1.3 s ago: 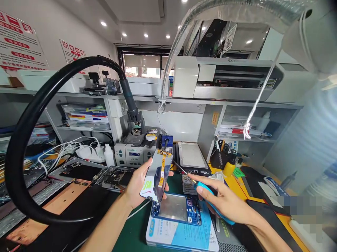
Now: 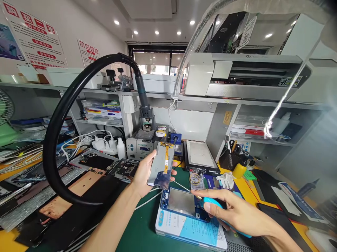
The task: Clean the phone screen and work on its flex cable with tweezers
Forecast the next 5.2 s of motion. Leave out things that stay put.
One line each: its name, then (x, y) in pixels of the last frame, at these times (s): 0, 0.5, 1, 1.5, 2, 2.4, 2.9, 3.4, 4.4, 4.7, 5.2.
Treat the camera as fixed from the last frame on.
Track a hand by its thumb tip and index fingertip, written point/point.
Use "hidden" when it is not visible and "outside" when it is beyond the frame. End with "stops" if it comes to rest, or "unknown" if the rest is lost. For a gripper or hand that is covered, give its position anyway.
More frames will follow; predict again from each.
phone screen with orange flex cable: (162, 165) (158, 160) (153, 158) (154, 158) (154, 156) (151, 151) (154, 152) (160, 153) (165, 156) stops
blue rotary tool with metal rod: (220, 212) (218, 211) (205, 208) (201, 213) (201, 215) (202, 212) (204, 211) (205, 209) (203, 210) (202, 208) (200, 211)
left hand: (159, 150)/(174, 156) (152, 148)/(166, 148) (144, 148)/(156, 144) (144, 148)/(157, 145) (144, 148)/(156, 145) (150, 147)/(151, 145) (159, 154)/(150, 145) (165, 158)/(155, 146) (171, 160)/(160, 146) (159, 159)/(161, 145) (146, 153)/(159, 150)
right hand: (205, 204)/(194, 192) (204, 203)/(194, 193) (193, 201)/(184, 190) (189, 207)/(181, 192) (190, 209)/(181, 193) (192, 197)/(182, 187) (193, 195)/(183, 184) (195, 192)/(184, 180) (192, 196)/(182, 184) (192, 195)/(184, 184) (190, 202)/(182, 188)

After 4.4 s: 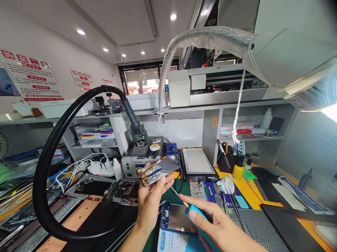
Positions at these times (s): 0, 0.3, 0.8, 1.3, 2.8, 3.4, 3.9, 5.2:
phone screen with orange flex cable: (158, 171) (157, 173) (156, 174) (156, 172) (180, 187) (181, 187) (181, 187) (180, 184)
blue rotary tool with metal rod: (201, 223) (200, 221) (198, 225) (198, 224) (210, 212) (208, 209) (210, 207) (213, 211)
left hand: (164, 175)/(152, 161) (151, 176)/(153, 161) (138, 172)/(151, 167) (143, 171)/(149, 166) (177, 192)/(177, 177) (190, 213)/(188, 186) (187, 215)/(187, 186) (189, 197)/(184, 178)
right hand: (187, 210)/(179, 198) (188, 208)/(181, 197) (187, 217)/(180, 202) (188, 215)/(179, 198) (192, 210)/(195, 203) (193, 207)/(194, 198) (196, 205)/(197, 195) (197, 203)/(199, 194)

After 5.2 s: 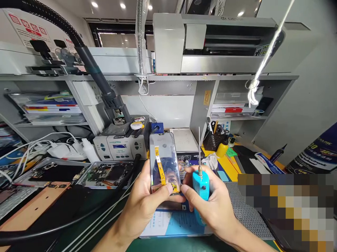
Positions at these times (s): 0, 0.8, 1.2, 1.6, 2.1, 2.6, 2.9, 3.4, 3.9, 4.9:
left hand: (175, 180)/(170, 158) (173, 185)/(169, 156) (174, 182)/(173, 160) (171, 181)/(171, 159) (171, 194)/(173, 155) (168, 185)/(171, 158) (173, 184)/(173, 164) (174, 189)/(174, 165) (177, 184)/(170, 166) (180, 189)/(168, 173)
right hand: (183, 184)/(187, 174) (182, 196)/(182, 180) (184, 193)/(186, 178) (187, 179)/(191, 171) (180, 181)/(186, 172) (184, 180)/(186, 172) (184, 181)/(186, 172) (183, 184)/(185, 175) (180, 189)/(184, 177) (181, 188)/(187, 184)

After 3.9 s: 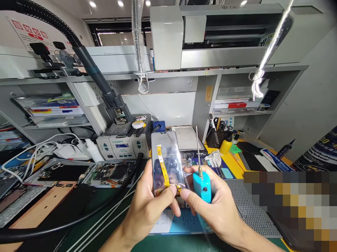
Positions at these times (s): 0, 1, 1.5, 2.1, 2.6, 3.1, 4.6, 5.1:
phone screen with orange flex cable: (167, 163) (165, 164) (165, 164) (164, 161) (166, 163) (167, 167) (168, 175) (165, 166)
left hand: (179, 182)/(173, 165) (183, 188)/(170, 172) (184, 189)/(168, 164) (176, 183)/(170, 165) (178, 180)/(172, 165) (178, 180)/(172, 165) (173, 205)/(169, 194) (182, 186)/(168, 169)
right hand: (183, 188)/(187, 175) (184, 186)/(190, 183) (185, 185)/(190, 184) (187, 182)/(193, 181) (185, 186)/(192, 183) (184, 187)/(190, 183) (186, 193)/(191, 187) (185, 188)/(191, 185)

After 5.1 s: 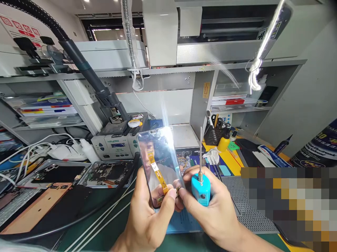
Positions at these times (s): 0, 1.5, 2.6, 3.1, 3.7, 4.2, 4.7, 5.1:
phone screen with orange flex cable: (160, 165) (167, 166) (159, 160) (154, 156) (174, 175) (174, 175) (153, 161) (153, 164)
blue rotary tool with metal rod: (201, 190) (197, 187) (200, 177) (195, 182) (205, 182) (206, 181) (220, 172) (247, 205)
left hand: (178, 185)/(163, 169) (169, 200)/(168, 163) (157, 164)/(161, 153) (161, 166)/(162, 157) (178, 181)/(182, 167) (177, 181)/(178, 167) (159, 167)/(160, 157) (161, 170)/(161, 156)
right hand: (181, 187)/(187, 184) (173, 184)/(187, 185) (183, 167)/(187, 172) (179, 178)/(181, 166) (185, 166)/(193, 166) (189, 164)/(194, 164) (208, 152)/(206, 152) (230, 185)/(234, 182)

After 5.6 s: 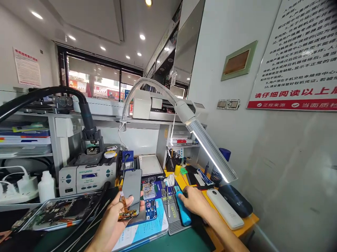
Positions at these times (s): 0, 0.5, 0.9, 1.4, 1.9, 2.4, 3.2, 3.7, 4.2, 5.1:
blue rotary tool with metal rod: (183, 208) (194, 206) (194, 206) (194, 206) (194, 205) (196, 200) (199, 177) stops
small white cleaning cloth: (170, 181) (170, 180) (168, 177) (178, 171) hidden hidden hidden hidden hidden hidden
left hand: (136, 197)/(134, 186) (126, 189)/(133, 183) (126, 189)/(135, 183) (125, 189)/(134, 185) (125, 190)/(133, 183) (123, 190)/(132, 185) (123, 190)/(130, 184) (124, 190)/(131, 186) (125, 189)/(132, 187) (125, 187)/(135, 184)
right hand: (182, 195)/(184, 191) (174, 178)/(175, 174) (169, 175)/(171, 172) (176, 168)/(177, 167) (194, 193)/(198, 194) (195, 199)/(198, 199) (197, 178)/(199, 175) (194, 167)/(195, 164) unknown

